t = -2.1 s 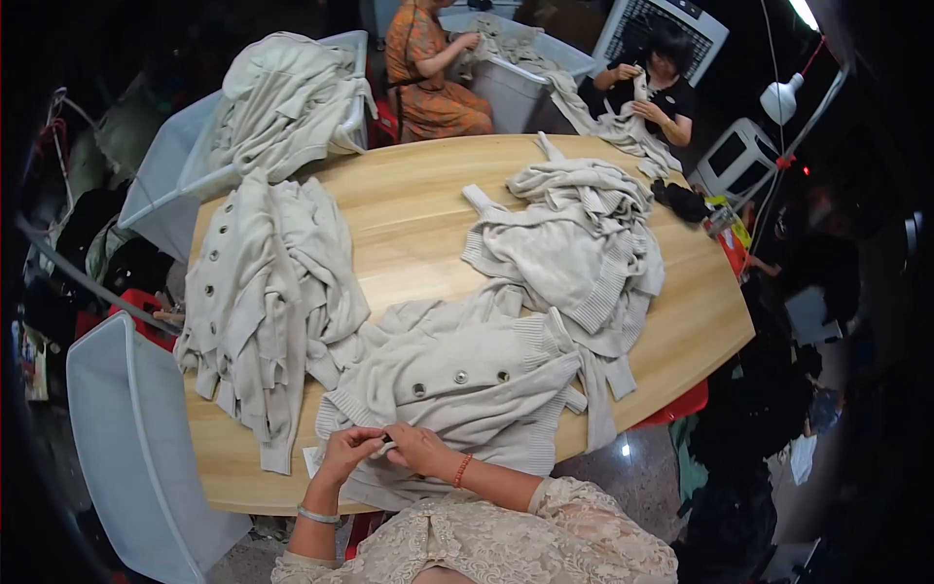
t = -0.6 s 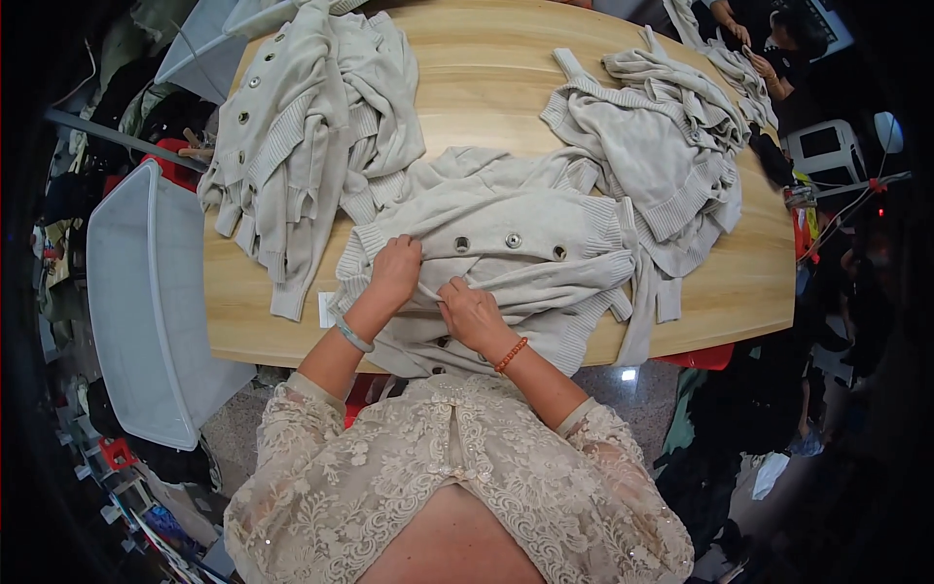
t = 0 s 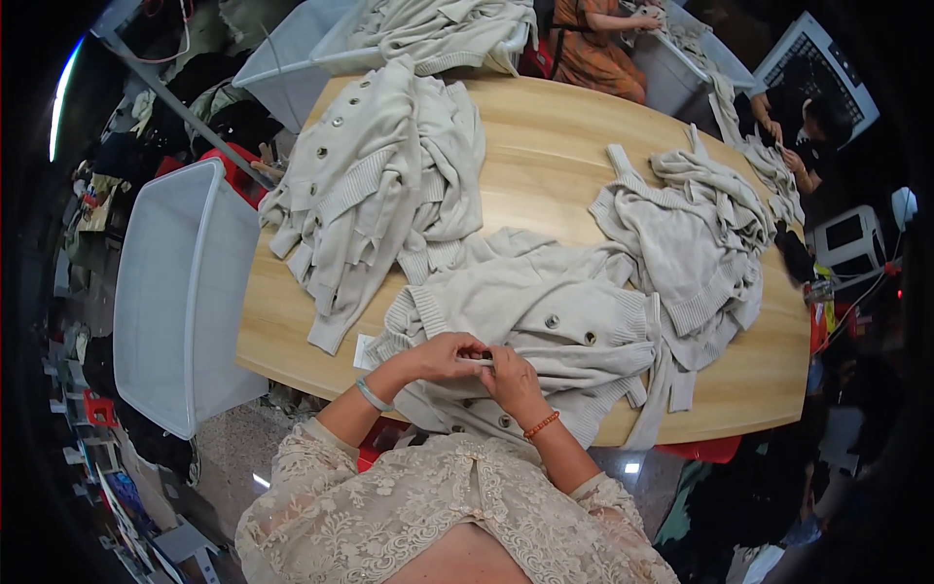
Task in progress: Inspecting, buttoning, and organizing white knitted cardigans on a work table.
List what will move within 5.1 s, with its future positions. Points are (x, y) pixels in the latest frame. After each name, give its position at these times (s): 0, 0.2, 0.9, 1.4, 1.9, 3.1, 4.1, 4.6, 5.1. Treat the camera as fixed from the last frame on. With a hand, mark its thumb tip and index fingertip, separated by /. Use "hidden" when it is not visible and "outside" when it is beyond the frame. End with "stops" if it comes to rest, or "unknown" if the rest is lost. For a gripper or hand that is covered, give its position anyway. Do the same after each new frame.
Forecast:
white knitted cardigan with buttons: (518, 328) (521, 323) (520, 328) (527, 326) (543, 326) (559, 327) stops
left hand: (477, 365)/(481, 353) (471, 362)/(475, 352) (470, 355)/(471, 352) (475, 334)/(481, 321) (511, 341)/(507, 340) (487, 351)/(489, 348) (538, 353)/(537, 351) (544, 357)/(544, 355) (535, 360)/(542, 358)
right hand: (485, 370)/(490, 350) (484, 370)/(486, 352) (489, 367)/(489, 359) (514, 366)/(518, 362) (511, 367)/(517, 353) (515, 372)/(519, 367) (543, 375)/(550, 364) (544, 374)/(556, 354) (552, 372)/(549, 362)

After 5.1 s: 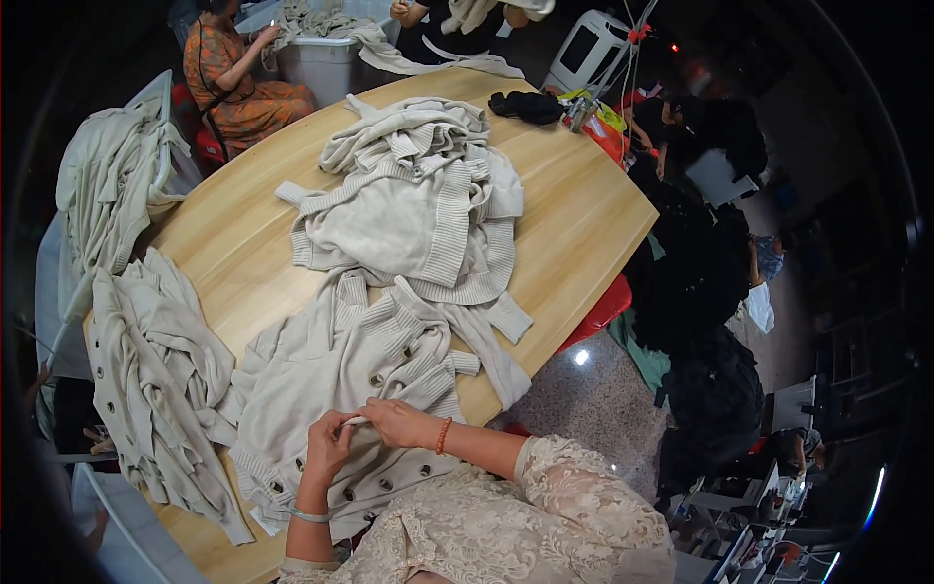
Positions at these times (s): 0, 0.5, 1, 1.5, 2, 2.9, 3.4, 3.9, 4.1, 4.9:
white knitted cardigan with buttons: (347, 383) (345, 394) (339, 398) (345, 382) (352, 380) (345, 399) (342, 396) (350, 378) (352, 374) (329, 409)
left hand: (351, 428)/(355, 420) (351, 431)/(340, 430) (387, 393)/(381, 380) (388, 392)/(387, 391) (392, 413)/(390, 399) (383, 421)/(373, 417) (420, 396)/(416, 386) (421, 397)/(419, 396) (419, 394)/(419, 396) (420, 411)/(422, 404)
right hand: (374, 422)/(365, 416) (395, 429)/(399, 423) (419, 413)/(423, 409) (401, 407)/(396, 392) (401, 411)/(398, 397) (413, 426)/(418, 415) (438, 416)/(438, 413) (431, 412)/(427, 399) (428, 409)/(425, 392) (442, 403)/(429, 396)

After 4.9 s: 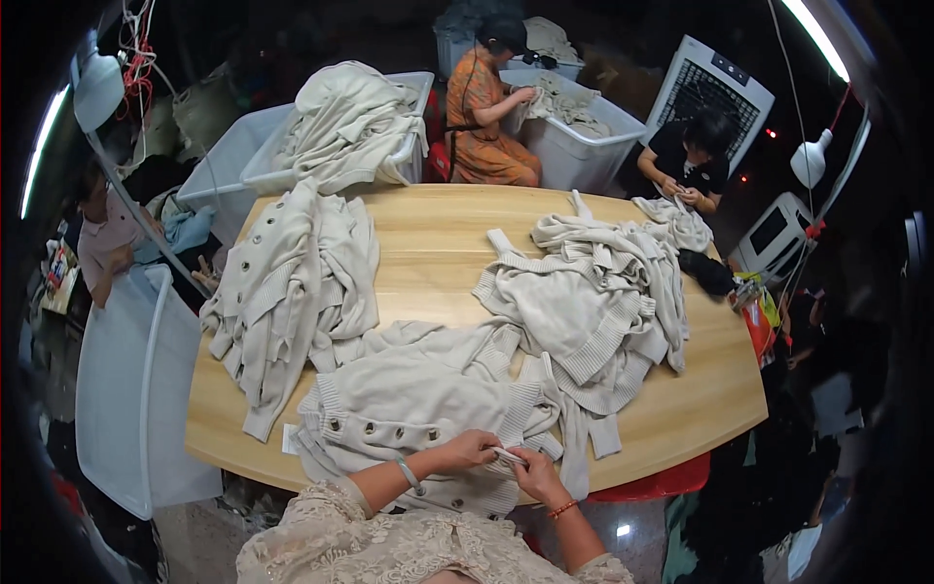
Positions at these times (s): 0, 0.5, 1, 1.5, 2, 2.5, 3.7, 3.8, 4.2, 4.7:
white knitted cardigan with buttons: (430, 406) (415, 409) (404, 399) (533, 428) (485, 437) (376, 46) (317, 139) stops
white knitted cardigan with buttons: (455, 496) (455, 496) (455, 496) (455, 496) (455, 496) (455, 496) (455, 496) (399, 422) (379, 415) (380, 401)
left hand: (495, 455)/(498, 453) (500, 452)/(499, 446) (451, 414)/(450, 388) (503, 489)/(498, 393) (480, 451)/(495, 451) (323, 38)/(346, 32) (342, 441)/(335, 416) (348, 442)/(334, 417) (376, 431)/(359, 396) (312, 338)/(304, 312)
right hand: (514, 462)/(508, 451) (526, 459)/(518, 453) (553, 430)/(565, 384) (596, 395)/(592, 369) (514, 408)/(510, 400) (518, 348)/(511, 342) (444, 474)/(437, 451) (433, 477)/(425, 455) (388, 460)/(378, 417) (560, 372)/(557, 347)

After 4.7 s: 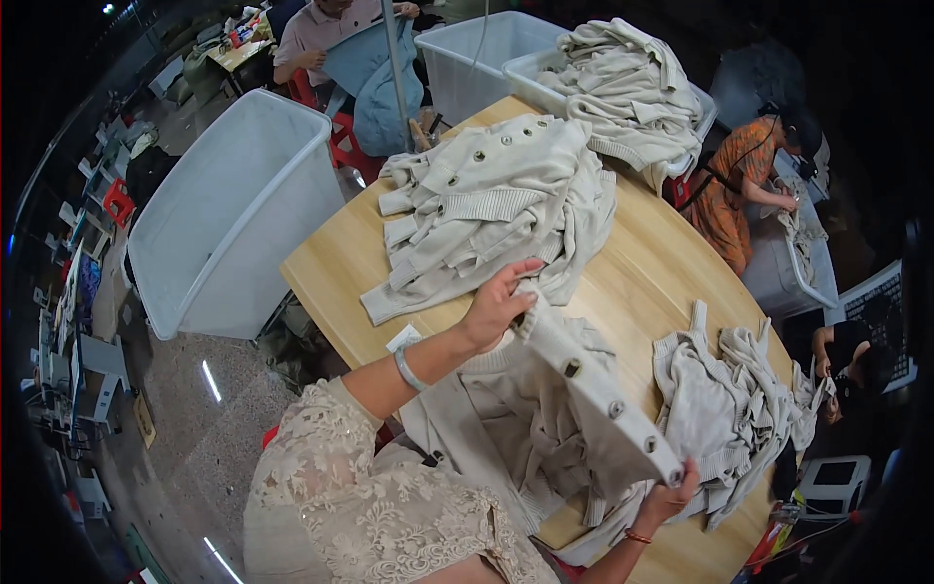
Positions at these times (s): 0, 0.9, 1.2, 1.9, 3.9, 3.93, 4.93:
white knitted cardigan with buttons: (547, 401) (522, 412) (527, 414) (530, 408) (547, 419) (548, 421) (537, 412)
left hand: (534, 299)/(539, 265) (429, 368)/(437, 361) (433, 359)/(439, 357) (458, 372)/(457, 366) (465, 367)/(466, 369) (464, 367)/(467, 369) (463, 345)/(466, 348)
right hand: (671, 476)/(689, 457) (514, 504)/(523, 495) (503, 503)/(513, 493) (543, 457)/(559, 439) (450, 387)/(467, 381) (449, 388)/(465, 383) (470, 401)/(473, 400)

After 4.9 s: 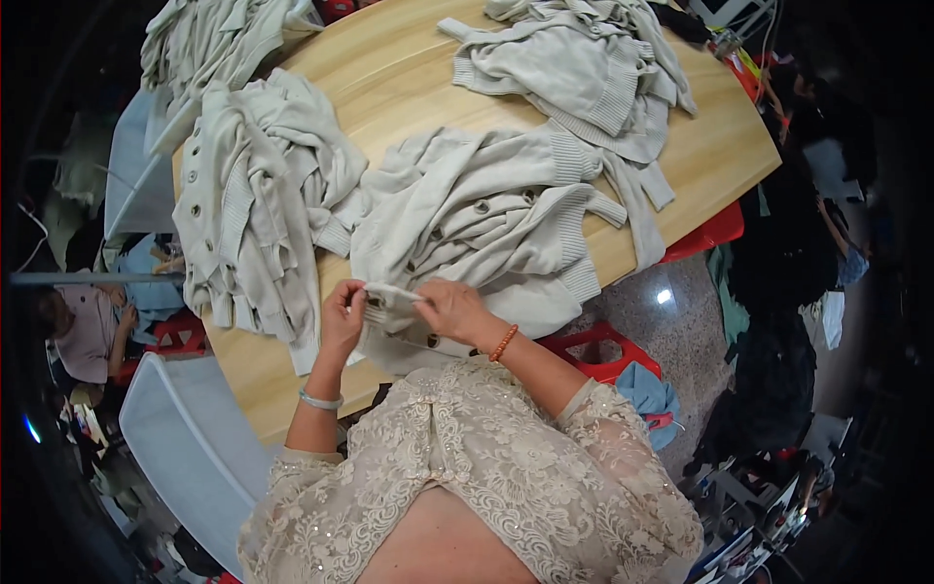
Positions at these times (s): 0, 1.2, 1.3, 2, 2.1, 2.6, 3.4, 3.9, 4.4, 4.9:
white knitted cardigan with buttons: (467, 234) (455, 227) (453, 229) (452, 229) (453, 230) (452, 236) (453, 229) (440, 229) (407, 236) (439, 234)
left hand: (361, 291)/(365, 288) (433, 289)/(437, 280) (433, 292)/(437, 280) (424, 287)/(431, 278) (426, 289)/(432, 281) (407, 281)/(398, 274) (473, 259)/(472, 261) (478, 266)/(478, 254) (462, 247)/(465, 240) (468, 268)/(467, 263)
right hand: (420, 305)/(422, 301) (442, 291)/(438, 270) (442, 290)/(438, 271) (458, 283)/(440, 280) (455, 284)/(439, 281) (466, 281)/(467, 277) (478, 274)/(474, 263) (489, 265)/(483, 249) (482, 253)/(484, 242) (487, 262)/(495, 257)

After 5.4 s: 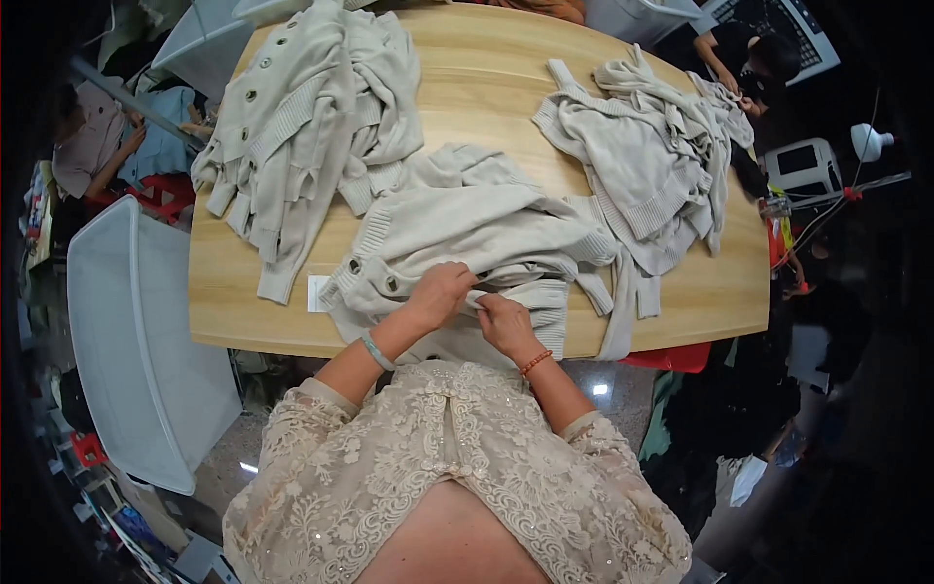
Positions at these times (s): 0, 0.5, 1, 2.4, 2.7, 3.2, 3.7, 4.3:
white knitted cardigan with buttons: (467, 255) (481, 249) (471, 248) (481, 261) (484, 257) (496, 269) (495, 258) (481, 241)
left hand: (463, 289)/(470, 279) (486, 284)/(482, 284) (486, 299)/(489, 290) (507, 301)/(520, 291) (507, 295)/(517, 284) (519, 224)/(512, 226) (532, 288)/(529, 288) (539, 291)/(538, 290)
right hand: (481, 309)/(481, 303) (485, 305)/(488, 295) (491, 303)/(495, 285) (508, 332)/(512, 329) (508, 332)/(513, 326) (514, 326)/(518, 318) (529, 309)/(536, 298) (536, 304)/(545, 286)

